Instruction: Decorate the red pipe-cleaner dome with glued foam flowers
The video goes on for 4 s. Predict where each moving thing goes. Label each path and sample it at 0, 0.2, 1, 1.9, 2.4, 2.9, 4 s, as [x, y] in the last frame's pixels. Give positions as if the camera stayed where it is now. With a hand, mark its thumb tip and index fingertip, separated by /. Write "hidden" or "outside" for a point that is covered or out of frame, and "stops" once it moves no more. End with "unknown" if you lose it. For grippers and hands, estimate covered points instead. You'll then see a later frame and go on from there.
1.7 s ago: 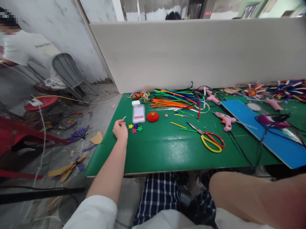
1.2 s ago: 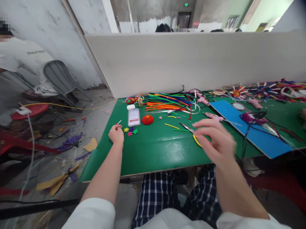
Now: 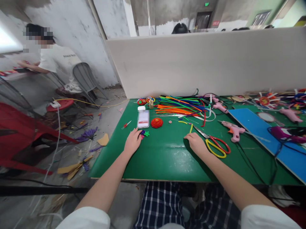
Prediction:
red pipe-cleaner dome: [157, 123] [157, 123] [156, 125] [162, 132] [170, 138] [174, 137] [174, 137]
pink hot glue gun: [234, 130] [234, 130] [234, 130] [234, 130] [234, 130] [235, 129] [212, 131]
left hand: [140, 135]/[142, 131] [142, 135]/[143, 131] [149, 138]/[151, 132] [145, 132]/[147, 130] [157, 131]/[159, 126] [176, 133]/[179, 126] [177, 135]/[179, 129]
right hand: [189, 139]/[183, 139] [183, 135]/[178, 136] [155, 129]/[155, 120] [161, 138]/[161, 128] [190, 129]/[189, 123] [232, 132]/[234, 136] [210, 140]/[211, 144]

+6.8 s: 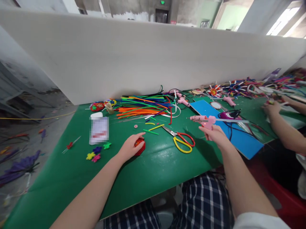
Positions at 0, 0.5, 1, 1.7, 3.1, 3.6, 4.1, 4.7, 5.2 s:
pink hot glue gun: [206, 122] [198, 115] [188, 121] [164, 134] [164, 144] stops
left hand: [143, 142]/[145, 134] [143, 142]/[145, 133] [141, 145]/[140, 134] [143, 157]/[140, 137] [146, 155]/[142, 134] [146, 155]/[143, 134] unknown
right hand: [199, 127]/[202, 133] [200, 124]/[203, 124] unknown

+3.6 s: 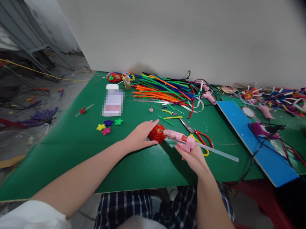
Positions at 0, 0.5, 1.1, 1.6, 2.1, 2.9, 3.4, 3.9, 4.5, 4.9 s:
pink hot glue gun: [182, 139] [180, 140] [179, 140] [182, 138] [181, 139] [179, 141] [178, 140] [184, 120] [181, 123] [181, 123]
right hand: [177, 146]/[175, 146] [176, 147]/[175, 145] [174, 146]/[174, 146] [177, 145]/[176, 147] [177, 146]/[176, 147] [176, 147]/[173, 143] [175, 146]/[174, 145] [182, 131]/[187, 137] [179, 130]/[193, 137] [180, 131]/[193, 137]

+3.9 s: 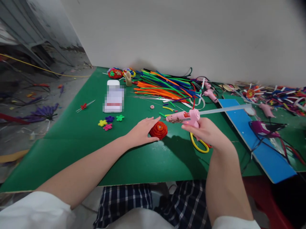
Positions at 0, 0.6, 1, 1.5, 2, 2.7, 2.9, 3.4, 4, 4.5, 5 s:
pink hot glue gun: [186, 117] [182, 119] [183, 120] [182, 121] [181, 123] [183, 123] [186, 121] [185, 126] [184, 127] [194, 124] [192, 127]
small pink round piece: [152, 107] [152, 107] [152, 107] [152, 107] [152, 107] [152, 107] [152, 107] [152, 107] [153, 108] [153, 110] [153, 117]
right hand: [184, 127]/[188, 134] [180, 127]/[194, 133] [181, 127]/[194, 134] [180, 130]/[191, 135] [179, 131]/[185, 136] [181, 131]/[187, 135] [185, 130]/[190, 135] [182, 134]/[190, 137] [182, 135]/[186, 139] [191, 133]/[186, 132] [189, 135]/[188, 130]

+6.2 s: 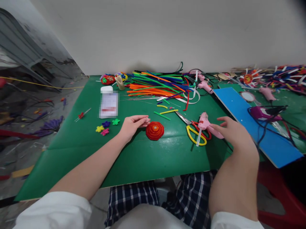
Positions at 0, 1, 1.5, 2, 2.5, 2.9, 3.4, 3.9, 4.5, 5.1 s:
small pink round piece: [149, 120] [153, 125] [152, 125] [154, 124] hidden hidden hidden [154, 127] stops
left hand: [148, 119]/[148, 116] [153, 127]/[151, 124] [153, 128]/[152, 126] [150, 127]/[154, 120] [156, 137]/[152, 111] [156, 139]/[155, 114] [156, 137]/[157, 117] [153, 128]/[153, 127] stops
right hand: [210, 123]/[216, 120] [155, 126]/[152, 124] [154, 126]/[152, 126] [158, 124]/[156, 121] [157, 128]/[152, 127] [156, 128]/[151, 127] [155, 128]/[153, 125] [156, 127]/[155, 127] stops

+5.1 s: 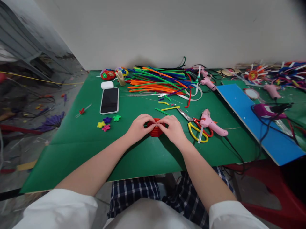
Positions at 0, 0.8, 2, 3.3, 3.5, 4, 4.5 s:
pink hot glue gun: [209, 122] [208, 121] [165, 147] [163, 146] [163, 146] [164, 147] [165, 148]
left hand: [155, 125]/[155, 124] [156, 129]/[160, 121] [160, 135]/[161, 120] stops
right hand: [157, 124]/[156, 124] [209, 128]/[209, 122] [166, 154]/[168, 151] [164, 152]/[170, 152] [165, 152]/[170, 152] [165, 152]/[171, 153] [166, 154]/[171, 153]

